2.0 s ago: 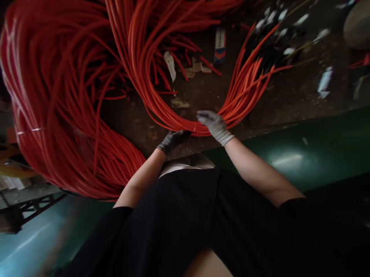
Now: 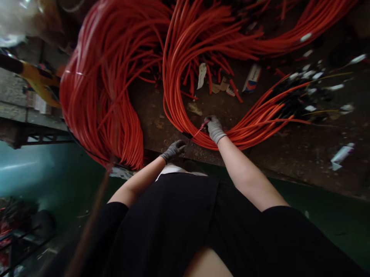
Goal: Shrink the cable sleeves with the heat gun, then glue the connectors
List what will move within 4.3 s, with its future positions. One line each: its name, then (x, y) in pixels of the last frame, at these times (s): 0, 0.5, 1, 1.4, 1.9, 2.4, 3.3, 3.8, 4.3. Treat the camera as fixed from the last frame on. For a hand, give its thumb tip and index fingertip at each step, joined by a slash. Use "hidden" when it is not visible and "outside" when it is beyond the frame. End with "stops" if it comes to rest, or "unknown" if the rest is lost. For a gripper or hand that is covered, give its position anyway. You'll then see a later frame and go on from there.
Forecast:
white paper tag with red string: (194, 136) (192, 137) (190, 139) (178, 148) (161, 143) (131, 131) (124, 105) (128, 79) (114, 79)
right hand: (201, 121)/(198, 121) (200, 131)/(206, 118) (192, 139)/(195, 129) (215, 130)/(215, 119) (189, 148)/(182, 145) (123, 104)/(128, 109) unknown

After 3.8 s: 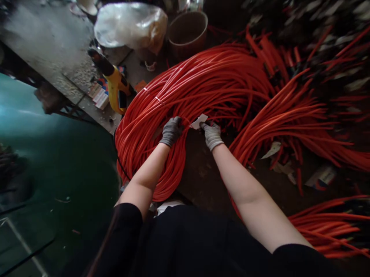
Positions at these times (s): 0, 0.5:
white paper tag with red string: (199, 122) (185, 115)
right hand: (197, 122)/(199, 124) (182, 120)/(184, 115)

